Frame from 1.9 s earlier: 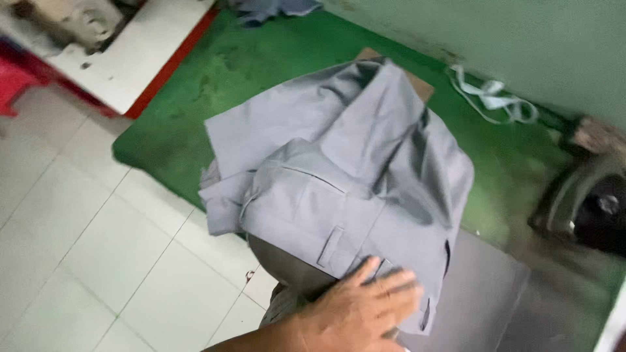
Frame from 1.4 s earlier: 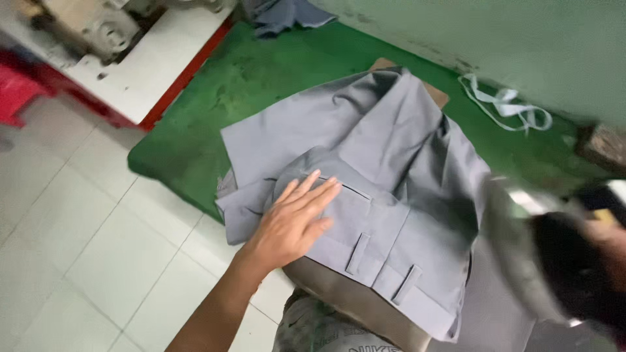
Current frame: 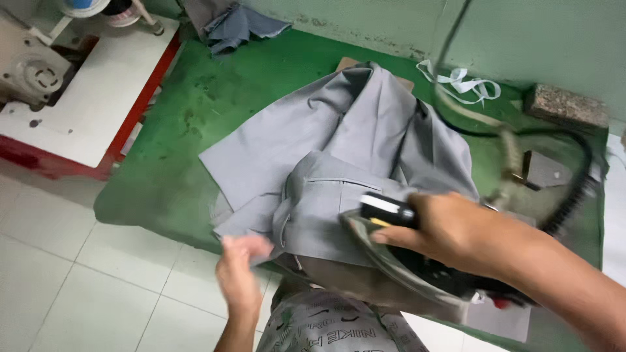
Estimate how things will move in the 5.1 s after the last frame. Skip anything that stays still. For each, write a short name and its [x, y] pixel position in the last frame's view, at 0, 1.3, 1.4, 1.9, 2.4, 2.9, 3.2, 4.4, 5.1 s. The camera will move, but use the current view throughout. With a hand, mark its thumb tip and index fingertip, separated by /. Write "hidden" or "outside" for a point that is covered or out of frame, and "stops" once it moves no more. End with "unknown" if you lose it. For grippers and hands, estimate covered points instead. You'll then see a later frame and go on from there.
black steam iron: [430, 259] [463, 243] [442, 236] [458, 264] [539, 277] [542, 274] [485, 251] outside [619, 133]
left hand: [244, 249]/[267, 250] [320, 216]/[314, 184] [300, 212]/[296, 183] [272, 221]/[290, 184] [321, 242]/[311, 200] [344, 256]/[334, 217] [332, 252]/[322, 217] [319, 231]/[313, 205] [283, 257]/[273, 249]
right hand: [374, 243]/[414, 240] [383, 219]/[424, 232] [363, 215]/[406, 221] [354, 264]/[391, 249] [496, 263]/[518, 265] [524, 285]/[552, 278] [424, 277]/[437, 253] [553, 216]/[589, 249] [600, 100]/[597, 124]

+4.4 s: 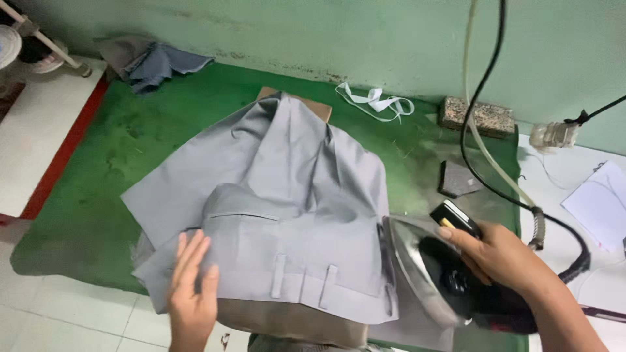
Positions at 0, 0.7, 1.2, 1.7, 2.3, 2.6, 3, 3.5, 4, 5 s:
gray trousers: [279, 210] [279, 210] [279, 210] [331, 175] [286, 146] [271, 108] [276, 178] [281, 209] [277, 200] [277, 200]
black steam iron: [455, 279] [483, 150] [449, 166] stops
left hand: [213, 272]/[207, 245] [187, 300]/[177, 292] [344, 327]/[345, 253] [211, 218]/[231, 183] [164, 103]/[177, 89] [97, 70]/[105, 16] [185, 243]/[208, 218] [177, 289]/[196, 263] [259, 282]/[259, 243] [205, 283]/[194, 251]
right hand: [440, 231]/[471, 261] [495, 112]/[500, 132] [388, 335]/[406, 278] unknown

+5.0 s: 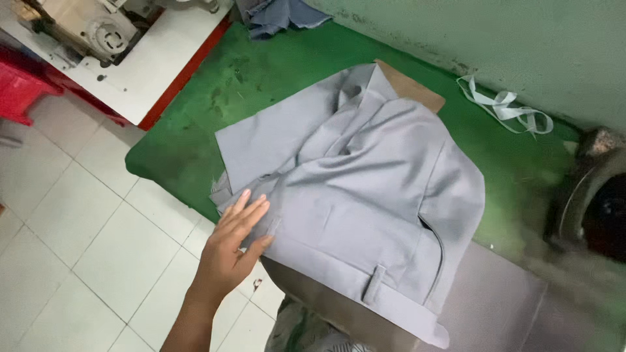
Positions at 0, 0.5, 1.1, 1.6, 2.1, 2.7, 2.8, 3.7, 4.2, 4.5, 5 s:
gray trousers: [357, 196] [357, 196] [357, 196] [357, 196] [341, 188] [332, 186] stops
black steam iron: [595, 205] [393, 295] [304, 261] [284, 273] [367, 296] [262, 182] [262, 178] [435, 307] outside outside [344, 291]
left hand: [270, 244]/[269, 210] [326, 255]/[329, 206] [260, 227]/[266, 209] [244, 229]/[266, 242] [258, 248]/[258, 274] [235, 247]/[230, 231] [236, 247]/[228, 231] [313, 246]/[323, 199] [317, 247]/[327, 206] [338, 223]/[355, 204] [310, 210]/[326, 170]
right hand: [615, 174]/[604, 185] [364, 280]/[415, 289] [298, 244]/[347, 262] [289, 310]/[336, 294] [373, 280]/[420, 293] [234, 151]/[287, 162] [228, 149]/[283, 156] [416, 232]/[466, 283] [435, 326]/outside [379, 315]/[419, 347] [319, 237]/[371, 258]

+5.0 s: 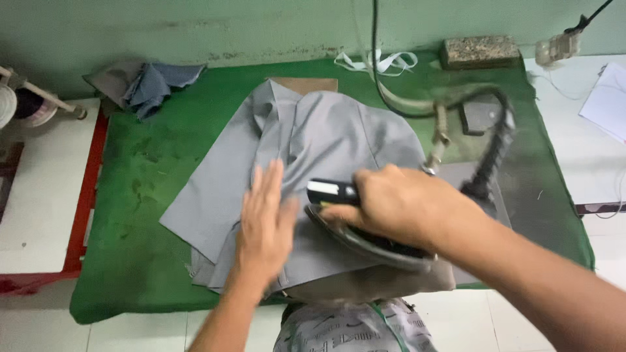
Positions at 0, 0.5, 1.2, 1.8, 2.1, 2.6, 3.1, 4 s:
black steam iron: [377, 230] [391, 231] [395, 263] [386, 183] [419, 201] [447, 241] [458, 252] [387, 218]
left hand: [299, 206]/[287, 170] [254, 264]/[236, 228] [285, 253]/[283, 205] [302, 248]/[285, 203] [307, 245]/[288, 207] [323, 245]/[310, 203] [321, 243]/[308, 202] [327, 114]/[324, 117]
right hand: [322, 219]/[370, 210] [356, 260]/[389, 228] [398, 307]/[395, 295] [336, 171]/[380, 168] [371, 175]/[414, 183] [424, 199]/[472, 233] [431, 206]/[481, 225] [336, 187]/[388, 198]

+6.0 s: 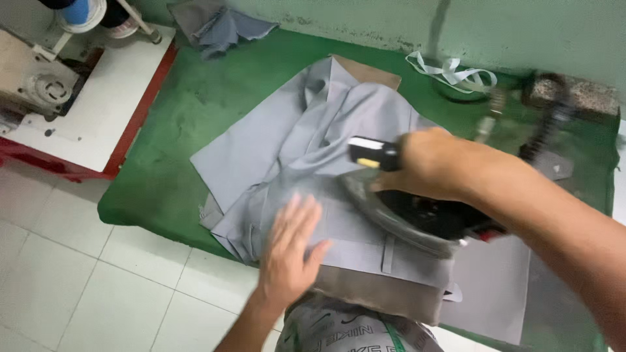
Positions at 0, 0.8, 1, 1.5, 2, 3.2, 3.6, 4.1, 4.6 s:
black steam iron: [416, 205] [444, 293] [440, 267] [448, 246] [451, 238] [509, 266] [563, 296] [588, 155] [576, 142]
flat brown wooden block: [367, 73] [367, 73] [374, 74] [379, 48] [325, 268] [394, 261] [410, 261] [391, 257] [355, 254]
left hand: [329, 249]/[322, 216] [348, 169]/[355, 147] [366, 66]/[366, 72] [363, 72]/[378, 33] [302, 286]/[326, 263] [363, 288]/[391, 258] [400, 287]/[428, 259] [389, 288]/[407, 251] [358, 280]/[369, 246]
right hand: [370, 195]/[404, 183] [432, 246]/[472, 283] [436, 223]/[467, 265] [453, 195]/[484, 238] [414, 211]/[461, 217] [482, 228]/[521, 241] [556, 239]/[578, 275] [622, 108]/[605, 136] [617, 91]/[605, 110]

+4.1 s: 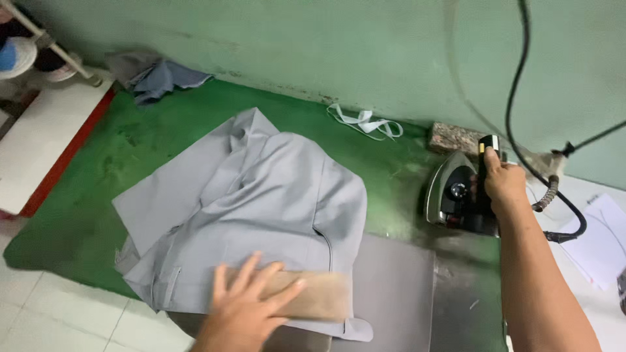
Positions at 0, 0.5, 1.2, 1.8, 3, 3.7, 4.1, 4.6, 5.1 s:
gray trousers: [254, 220] [254, 220] [254, 220] [254, 220] [261, 204] [244, 232] [259, 212] [232, 222] [255, 211]
black steam iron: [468, 194] [461, 182] [439, 179] stops
flat brown wooden block: [291, 293] [253, 291] [283, 251] [360, 236] [327, 290] stops
left hand: [286, 326]/[302, 288] [248, 319]/[262, 284] [214, 282]/[215, 239] [209, 302]/[213, 258] [180, 258]/[199, 225] [155, 244]/[158, 252] [133, 198]/[130, 202] [174, 300]/[173, 312] [187, 186]/[159, 164]
right hand: [489, 154]/[482, 177] [485, 141]/[482, 154] [286, 292]/[287, 250] [350, 270]/[366, 239] [398, 239]/[405, 215] [301, 217]/[317, 235] [398, 217]/[401, 237] [303, 288]/[302, 268] [271, 293]/[286, 250]

